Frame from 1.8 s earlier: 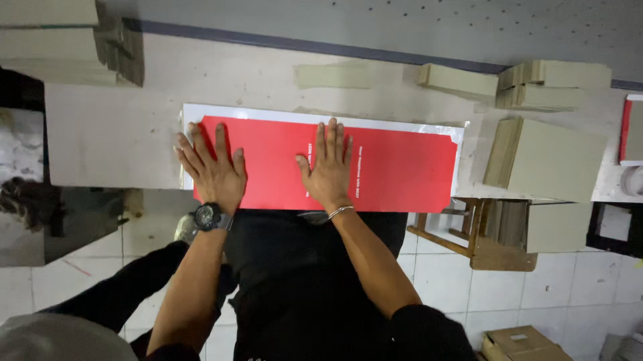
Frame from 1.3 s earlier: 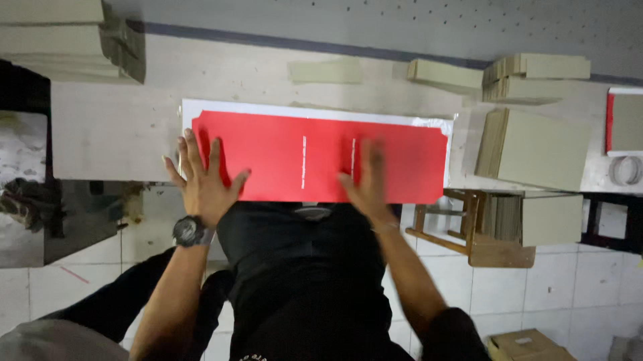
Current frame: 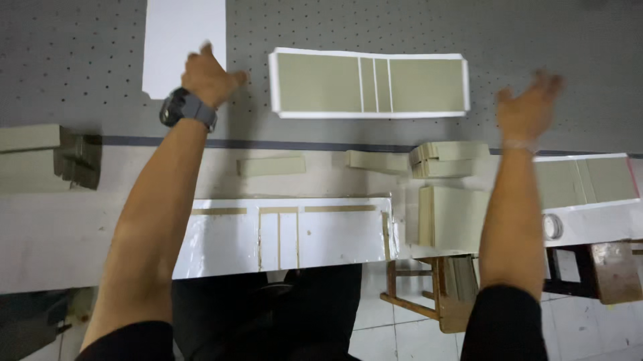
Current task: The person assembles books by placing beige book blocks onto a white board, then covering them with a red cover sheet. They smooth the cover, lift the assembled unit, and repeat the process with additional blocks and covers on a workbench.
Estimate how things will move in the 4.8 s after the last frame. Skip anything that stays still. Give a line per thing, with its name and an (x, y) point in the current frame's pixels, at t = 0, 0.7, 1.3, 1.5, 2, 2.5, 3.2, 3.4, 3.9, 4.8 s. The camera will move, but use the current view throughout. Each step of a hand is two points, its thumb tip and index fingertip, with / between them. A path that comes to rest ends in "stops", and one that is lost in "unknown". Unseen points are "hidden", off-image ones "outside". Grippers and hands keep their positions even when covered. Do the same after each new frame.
narrow beige cardboard strip: hidden (283, 165) (285, 255) (271, 278) (267, 262) (266, 254) (269, 245) stops
narrow beige cardboard strip: hidden hidden (291, 248) (286, 278) (291, 271) (287, 261) (288, 246) stops
large beige cardboard panel: (460, 220) (460, 220) (460, 220) (460, 220) (460, 220) (460, 220) (460, 220) (460, 220) (460, 220) (538, 283)
left hand: (248, 81)/(212, 54) (265, 178)/(264, 162) (283, 280)/(266, 262) (273, 285)/(263, 253) (278, 276)/(275, 242) (277, 269)/(272, 231) (276, 263)/(270, 227) (278, 251)/(277, 222) (413, 229)/(427, 215) (446, 241)/(456, 228)
right hand: (507, 94)/(542, 79) (333, 194)/(335, 183) (287, 253)/(286, 256) (279, 276)/(282, 284) (293, 270)/(293, 277) (288, 260)/(292, 274) (282, 248)/(290, 226) (292, 247)/(293, 224) (451, 260)/(476, 235) (541, 314)/(557, 299)

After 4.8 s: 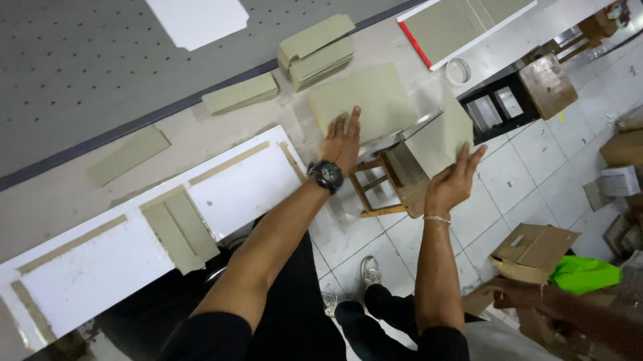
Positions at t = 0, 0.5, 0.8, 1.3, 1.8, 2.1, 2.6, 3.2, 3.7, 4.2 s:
large beige cardboard panel: (442, 135) (361, 139) (261, 197) (248, 202) (247, 198) (228, 209) (226, 208) (239, 203) (225, 196) (225, 196)
large beige cardboard panel: (364, 103) (266, 143) (104, 243) (106, 286) (112, 277) (116, 276) (109, 277) (113, 277) stops
left hand: (357, 140)/(359, 122) (257, 173)/(262, 162) (65, 309)/(88, 279) (67, 356)/(89, 327) (84, 342)/(99, 315) (81, 339)/(96, 313) (86, 331)/(94, 310) (151, 248)/(130, 226) (148, 247)/(125, 225) (153, 248)/(127, 230)
right hand: (457, 163)/(463, 141) (391, 187)/(387, 160) (286, 226)/(264, 212) (268, 228)/(242, 222) (266, 229)/(238, 219) (199, 252)/(183, 232) (148, 263)/(132, 240) (218, 209)/(212, 185) (145, 208)/(133, 171) outside

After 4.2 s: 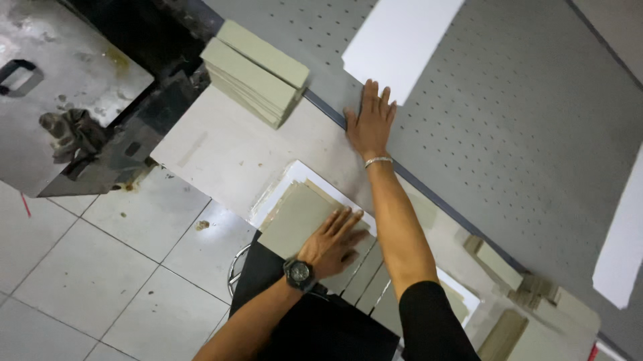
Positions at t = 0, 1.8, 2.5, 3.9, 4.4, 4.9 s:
red cover sheet: (400, 42) (466, 342) (384, 291) (359, 272) (364, 263) (364, 263)
left hand: (356, 256)/(366, 233) (319, 218)/(311, 202) (280, 193)/(299, 182) (275, 189)/(292, 177) (315, 214)/(303, 183) (312, 213)/(299, 182)
right hand: (347, 111)/(368, 84) outside (493, 355)/(497, 341) (464, 321)/(471, 309) (388, 264)/(427, 264) (367, 262)/(395, 255)

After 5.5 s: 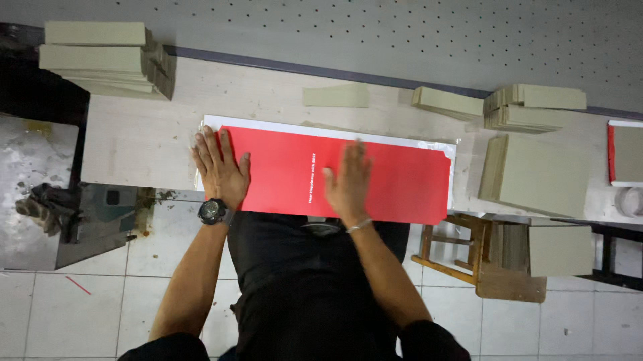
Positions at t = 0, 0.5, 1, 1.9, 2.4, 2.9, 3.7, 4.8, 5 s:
red cover sheet: (332, 173) (332, 173) (332, 173) (352, 98) outside stops
narrow beige cardboard strip: hidden hidden hidden (336, 87) outside stops
narrow beige cardboard strip: hidden hidden hidden (361, 93) outside stops
large beige cardboard panel: hidden hidden hidden (442, 107) outside stops
large beige cardboard panel: hidden hidden hidden (256, 101) (564, 21) stops
narrow beige cardboard strip: hidden hidden (335, 94) (335, 94) (335, 94) (332, 95) (353, 182) (343, 185) (343, 183)
narrow beige cardboard strip: hidden hidden hidden hidden hidden hidden (339, 93) (325, 191) (324, 182)
left hand: (249, 153)/(223, 130) (249, 152)/(226, 129) (258, 196)/(239, 160) (190, 72)/(181, 49) (252, 6)/outside (277, 106)/(272, 88) (325, 103)/(321, 88) (336, 204)/(326, 162) (334, 198)/(329, 155)
right hand: (326, 167)/(349, 143) (305, 167)/(326, 140) (376, 210)/(407, 174) (510, 114)/(518, 110) (422, 58)/(432, 44) (347, 109)/(347, 89) (358, 190)/(361, 187) (343, 188)/(349, 168) (344, 188)/(350, 169)

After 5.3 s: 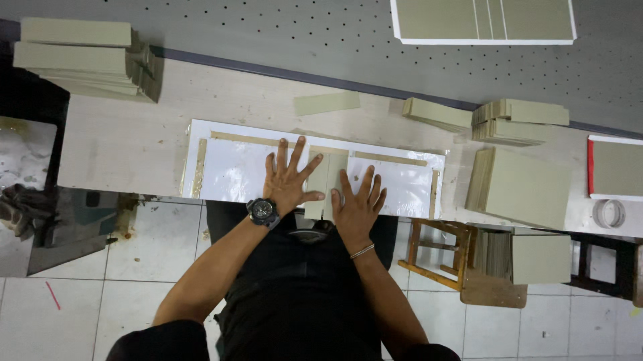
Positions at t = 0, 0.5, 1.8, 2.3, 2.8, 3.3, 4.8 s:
large beige cardboard panel: (526, 189) (526, 189) (615, 251) (616, 255) (422, 193) (389, 194) (391, 197)
large beige cardboard panel: hidden hidden (518, 188) (519, 196) (308, 142) (250, 183) (244, 183)
left hand: (324, 199)/(320, 157) (335, 190)/(335, 148) (482, 217)/(497, 195) (493, 184)/(506, 178) (265, 166)/(297, 153) (219, 208)/(242, 198) (279, 193)/(274, 161)
right hand: (333, 190)/(342, 172) (342, 187)/(366, 166) (592, 273)/(602, 270) (584, 271)/(612, 279) (409, 225)/(399, 212) (374, 220)/(360, 210) (301, 176)/(313, 149)

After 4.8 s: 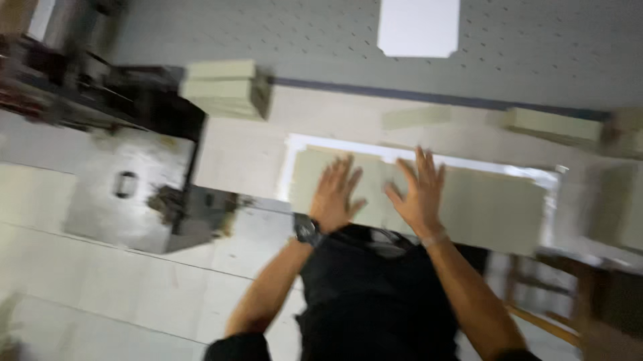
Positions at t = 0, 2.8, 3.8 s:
red cover sheet: (419, 26) (467, 213) (406, 202)
left hand: (361, 198)/(358, 167) (317, 166)/(298, 161) (294, 163)/(302, 152)
right hand: (383, 183)/(396, 156) outside (566, 216)/(563, 204)

